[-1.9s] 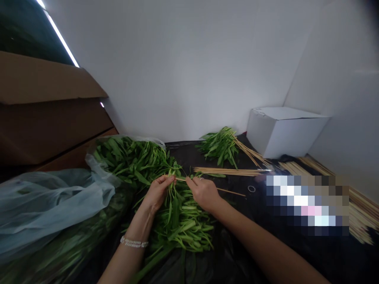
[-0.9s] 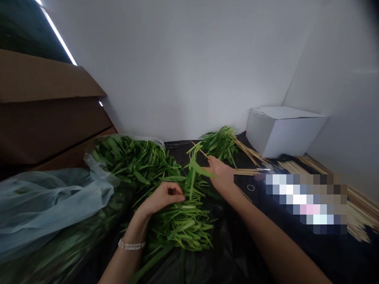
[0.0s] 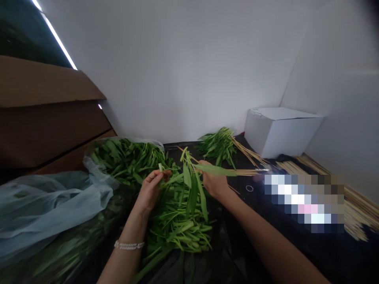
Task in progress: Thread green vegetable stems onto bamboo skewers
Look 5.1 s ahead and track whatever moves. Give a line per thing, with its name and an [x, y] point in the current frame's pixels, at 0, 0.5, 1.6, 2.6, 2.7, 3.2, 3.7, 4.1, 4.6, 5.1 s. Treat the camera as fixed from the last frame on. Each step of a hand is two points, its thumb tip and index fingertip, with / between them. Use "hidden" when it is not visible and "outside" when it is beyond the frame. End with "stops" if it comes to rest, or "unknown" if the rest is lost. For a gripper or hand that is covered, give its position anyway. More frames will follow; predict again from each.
bamboo skewer with greens: [208, 171] [202, 180] [203, 182] [205, 185] [205, 185] [221, 163] [219, 165] [217, 166] [216, 165] [203, 181]
leafy green stem: [168, 180] [164, 183] [163, 184] [168, 190] [168, 190] hidden hidden hidden hidden hidden
long-leafed green stem: hidden hidden hidden hidden hidden hidden hidden [179, 204] [154, 193] [154, 204]
left hand: [163, 173]/[162, 175] [162, 172]/[162, 170] [162, 172]/[162, 169] [169, 176]/[169, 176] [170, 177]/[170, 177] [164, 172]/[159, 170] [191, 213]/[188, 211] [189, 206]/[189, 206] [164, 172]/[163, 170] [163, 173]/[161, 169]
right hand: [202, 170]/[197, 164] [194, 183]/[186, 176] [195, 184]/[186, 176] [194, 186]/[185, 179] [193, 186]/[185, 178] [217, 157]/[213, 150] [213, 160]/[209, 153] [212, 162]/[206, 155] [211, 161]/[207, 157] [194, 183]/[186, 176]

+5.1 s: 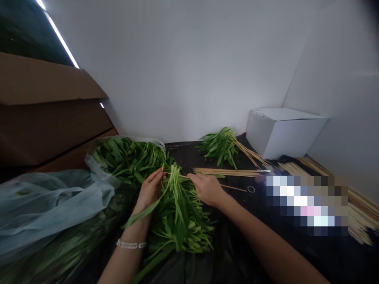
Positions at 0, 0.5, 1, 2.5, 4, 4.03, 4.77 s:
bamboo skewer with greens: [205, 181] [206, 183] [206, 183] [206, 184] [207, 186] [207, 187] [197, 177]
left hand: [165, 172]/[163, 169] [166, 172]/[165, 170] [168, 173]/[166, 171] [166, 173]/[166, 171] [175, 179]/[174, 179] [175, 179]/[174, 179] [171, 176]/[170, 177]

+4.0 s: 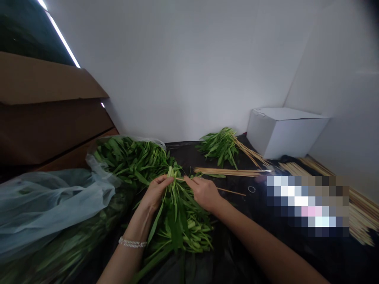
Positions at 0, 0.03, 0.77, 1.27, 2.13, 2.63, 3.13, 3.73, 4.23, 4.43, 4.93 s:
bamboo skewer with greens: [207, 186] [207, 187] [197, 177] [190, 163] [243, 152] hidden hidden hidden hidden hidden hidden
long-leafed green stem: [162, 205] [162, 205] [156, 209] [153, 201] hidden hidden hidden hidden hidden hidden hidden
thin green stem: hidden hidden hidden hidden hidden hidden hidden hidden hidden [183, 207] [172, 197]
left hand: [175, 179]/[173, 179] [175, 179]/[174, 179] [171, 175]/[170, 176] [165, 174]/[163, 168] [175, 177]/[175, 168] [166, 170]/[172, 167] [157, 168]/[160, 163] [195, 200]/[196, 199] [196, 208]/[196, 206] [194, 216]/[198, 208] [187, 187]/[186, 188]
right hand: [194, 188]/[184, 178] [194, 188]/[184, 178] [195, 180]/[191, 171] [210, 164]/[210, 169] [242, 154]/[240, 149] [218, 171]/[216, 173] [216, 168]/[216, 170] [210, 167]/[204, 163] stops

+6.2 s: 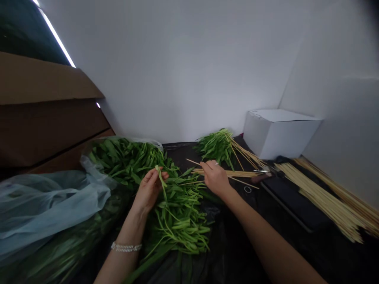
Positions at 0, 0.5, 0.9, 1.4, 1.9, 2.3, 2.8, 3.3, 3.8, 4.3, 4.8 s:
bamboo skewer: [221, 174] [212, 181] [210, 183] [212, 187] [206, 184] [207, 187] [207, 189] [225, 173] [219, 174] [206, 179] [205, 184]
pale green stem: [163, 186] [166, 186] [168, 187] [170, 186] [165, 184] [166, 185] [174, 186] [198, 154] [195, 161] [180, 174] [177, 181]
leafy green stem: hidden hidden hidden hidden hidden hidden hidden hidden [180, 206] [163, 185] [162, 187]
left hand: [161, 171]/[162, 169] [168, 176]/[166, 171] [171, 177]/[170, 173] [175, 179]/[171, 173] [168, 176]/[166, 174] [169, 177]/[167, 175] [178, 181]/[177, 181] [179, 201]/[177, 200] [187, 206]/[186, 206] [166, 174]/[166, 171] [167, 174]/[165, 172]
right hand: [205, 170]/[199, 164] [193, 181]/[186, 174] [192, 183]/[184, 177] [190, 185]/[184, 178] [190, 183]/[184, 176] [191, 184]/[185, 179] [188, 186]/[184, 181] [215, 162]/[209, 152] [208, 168]/[202, 158] [193, 176]/[188, 171] [191, 182]/[184, 177]

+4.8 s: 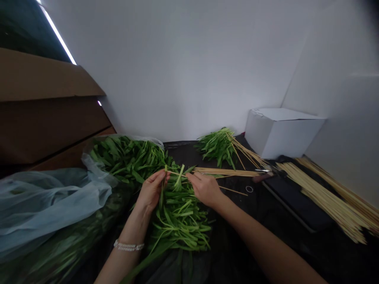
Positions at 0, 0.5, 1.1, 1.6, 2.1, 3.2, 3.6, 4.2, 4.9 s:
bamboo skewer: [206, 183] [206, 186] [207, 188] [206, 190] [206, 190] [219, 177] [214, 176] [204, 184] [207, 185]
pale green stem: [178, 180] [178, 181] [177, 182] [177, 183] [177, 183] [194, 163] [190, 163] [177, 179] [178, 180]
leafy green stem: [163, 185] [163, 186] [164, 187] [165, 188] [166, 188] [190, 165] [186, 166] [172, 180] [174, 182]
leafy green stem: hidden hidden hidden hidden hidden [179, 208] [162, 185] stops
left hand: [168, 173]/[166, 171] [168, 173]/[166, 171] [169, 175]/[167, 175] [171, 176]/[169, 176] [173, 178]/[172, 178] [188, 213]/[185, 209] [159, 171]/[160, 166] [166, 172]/[165, 168] [167, 173]/[166, 171]
right hand: [192, 181]/[185, 175] [191, 184]/[184, 177] [190, 185]/[184, 178] [190, 186]/[184, 179] [190, 187]/[183, 180] [206, 167]/[201, 161] [202, 168]/[197, 162] [191, 183]/[183, 176] [192, 184]/[184, 176]

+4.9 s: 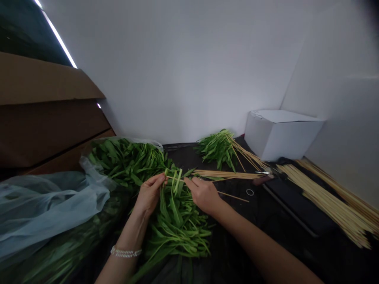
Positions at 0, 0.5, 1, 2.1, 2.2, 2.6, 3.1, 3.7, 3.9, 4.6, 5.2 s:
bamboo skewer: [207, 189] [207, 191] [221, 175] [218, 180] [217, 180] [215, 177] [215, 174] [208, 185] [208, 186] [209, 188] [209, 191]
pale green stem: [178, 184] [177, 186] [200, 157] [193, 165] [193, 164] [193, 163] [197, 165] [180, 184] stops
long-leafed green stem: hidden hidden hidden [170, 180] [163, 177] [167, 180] [165, 185] [163, 191] [165, 192] stops
left hand: [166, 177]/[165, 174] [170, 179]/[168, 179] [170, 184]/[168, 187] [172, 181]/[169, 169] [163, 175]/[161, 169] [167, 177]/[160, 164] unknown
right hand: [191, 188]/[184, 180] [191, 189]/[183, 181] [211, 167]/[205, 157] [206, 170]/[199, 162] [206, 169]/[199, 162] [204, 169]/[198, 162] [207, 171]/[199, 162] [193, 186]/[184, 178] [193, 186]/[184, 178] stops

